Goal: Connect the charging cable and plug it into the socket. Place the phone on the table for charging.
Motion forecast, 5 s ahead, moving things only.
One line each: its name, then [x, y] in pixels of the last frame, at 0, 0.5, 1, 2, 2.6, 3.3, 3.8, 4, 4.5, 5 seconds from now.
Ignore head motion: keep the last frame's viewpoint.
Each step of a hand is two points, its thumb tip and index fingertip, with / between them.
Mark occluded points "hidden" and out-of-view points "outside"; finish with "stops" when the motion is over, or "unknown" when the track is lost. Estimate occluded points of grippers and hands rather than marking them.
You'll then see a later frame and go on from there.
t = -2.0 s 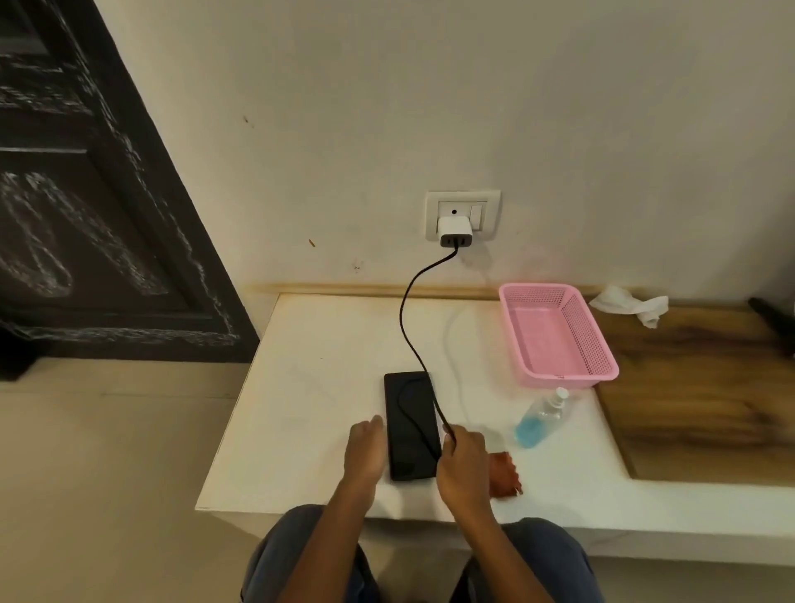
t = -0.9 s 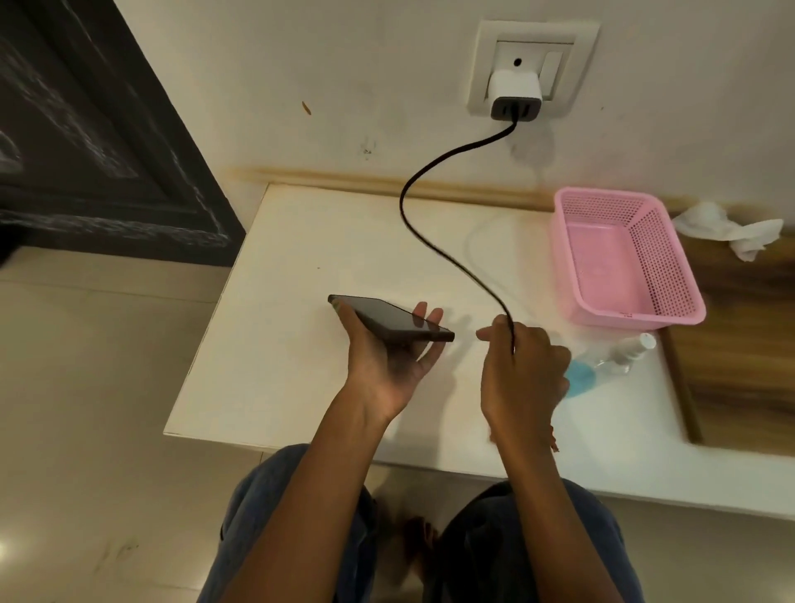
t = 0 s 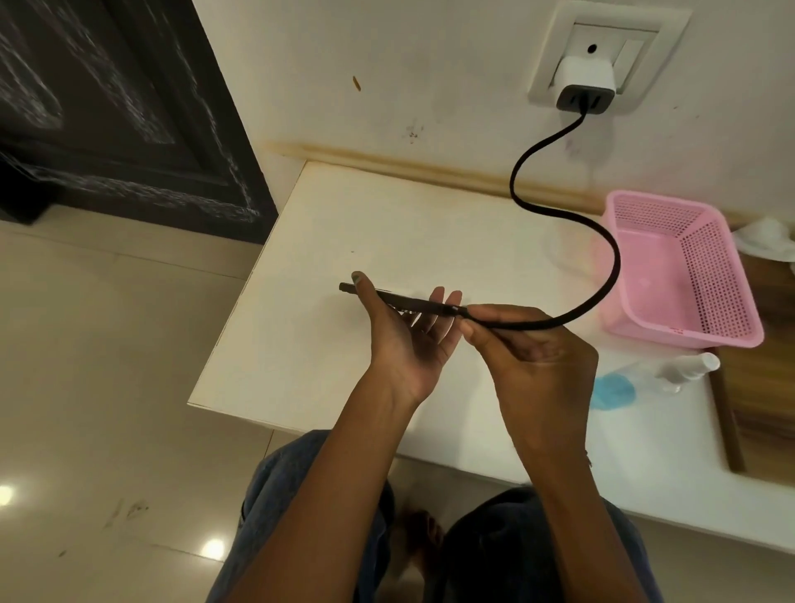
black smartphone: [400, 301] [397, 300] [400, 302] [397, 298] [381, 267] [382, 270] [389, 270] [391, 276] [406, 272] [411, 276]
black charging cable: [553, 213] [520, 210] [528, 213] [519, 219] [516, 237] [501, 243] [538, 243] [562, 256] [562, 256] [552, 274]
left hand: [361, 266]/[429, 291] [364, 264]/[426, 285] [378, 265]/[432, 289] [380, 266]/[427, 286] [336, 251]/[409, 240] [340, 253]/[416, 244] [348, 251]/[420, 245] [349, 254]/[417, 243] [362, 249]/[426, 238] [366, 249]/[430, 240]
right hand: [463, 325]/[471, 305] [457, 329]/[461, 316] [460, 326]/[465, 316] [451, 324]/[459, 319] [435, 329]/[429, 352] [428, 330]/[426, 351] [457, 316]/[470, 304] [555, 283]/[572, 263] [579, 73]/[632, 73] [560, 94]/[601, 108]

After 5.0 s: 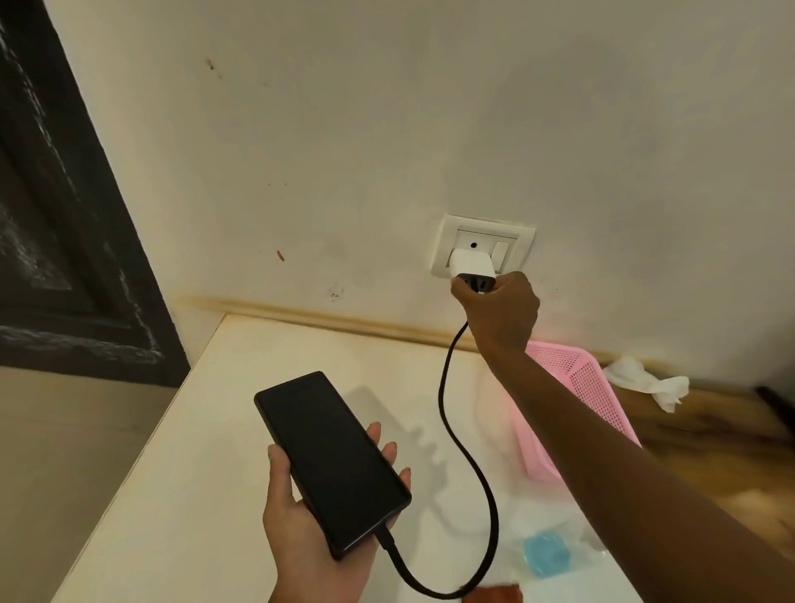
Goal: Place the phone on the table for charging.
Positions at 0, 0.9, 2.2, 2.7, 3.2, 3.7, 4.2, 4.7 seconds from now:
black charging cable: [470, 460] [480, 464] [496, 461] stops
left hand: [283, 435]/[352, 414] [298, 434]/[364, 418] [299, 433]/[369, 420] stops
right hand: [455, 278]/[487, 287] [482, 286]/[482, 298] [495, 340]/[509, 270] [492, 340]/[490, 271] [496, 335]/[490, 271] [475, 299]/[494, 271] [491, 285]/[497, 273] [483, 289]/[495, 269]

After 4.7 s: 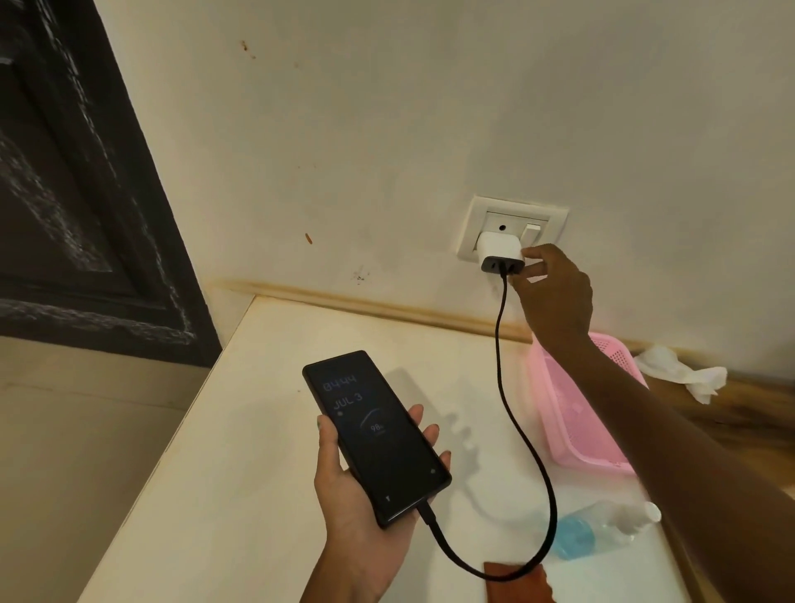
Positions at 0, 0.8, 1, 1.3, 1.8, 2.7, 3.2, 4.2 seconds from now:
black smartphone: [376, 436] [364, 433] [368, 436] [378, 447] [396, 444] [421, 429] [406, 416] [370, 415]
black charging cable: [528, 445] [528, 445] [549, 447] [558, 422] [588, 379] [589, 345] [584, 358] [547, 371]
left hand: [335, 405]/[403, 396] [314, 417]/[385, 394] [318, 423]/[380, 394] [334, 435]/[388, 413] [375, 445]/[406, 433] [436, 433]/[437, 443] [416, 427]/[417, 422] [395, 441]/[394, 437]
right hand: [513, 272]/[526, 251] [477, 421]/[517, 371] [505, 442]/[525, 407] [566, 432]/[554, 415] [605, 388]/[590, 366] [598, 353]/[578, 348] [594, 370]/[575, 367] [555, 385]/[547, 380]

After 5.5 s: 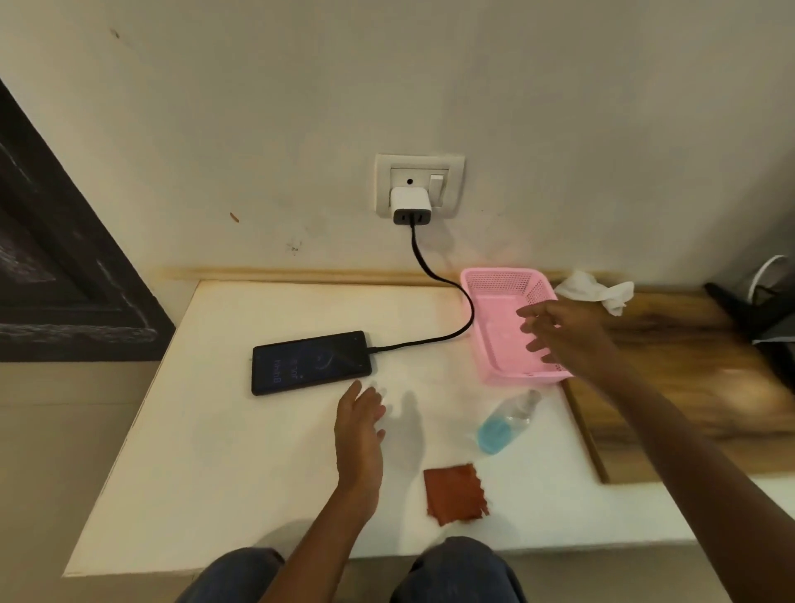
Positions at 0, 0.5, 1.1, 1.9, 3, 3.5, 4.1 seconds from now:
clear spray bottle with blue liquid: [507, 423] [507, 423] [506, 414] [520, 302] [515, 291] stops
rust-red cleaning cloth: [455, 494] [455, 494] [455, 494] [455, 494] [455, 494] [455, 489] [481, 458]
left hand: [369, 394]/[365, 379] [446, 465]/[427, 430] [440, 468]/[417, 433] [436, 470]/[418, 436] [438, 470]/[419, 432] [447, 470]/[415, 430] [442, 461]/[418, 432]
right hand: [530, 318]/[518, 314] [500, 448]/[520, 411] [479, 424]/[502, 401] [498, 318]/[518, 298] [508, 347]/[530, 326] [458, 477]/[468, 463] [491, 447]/[491, 433]

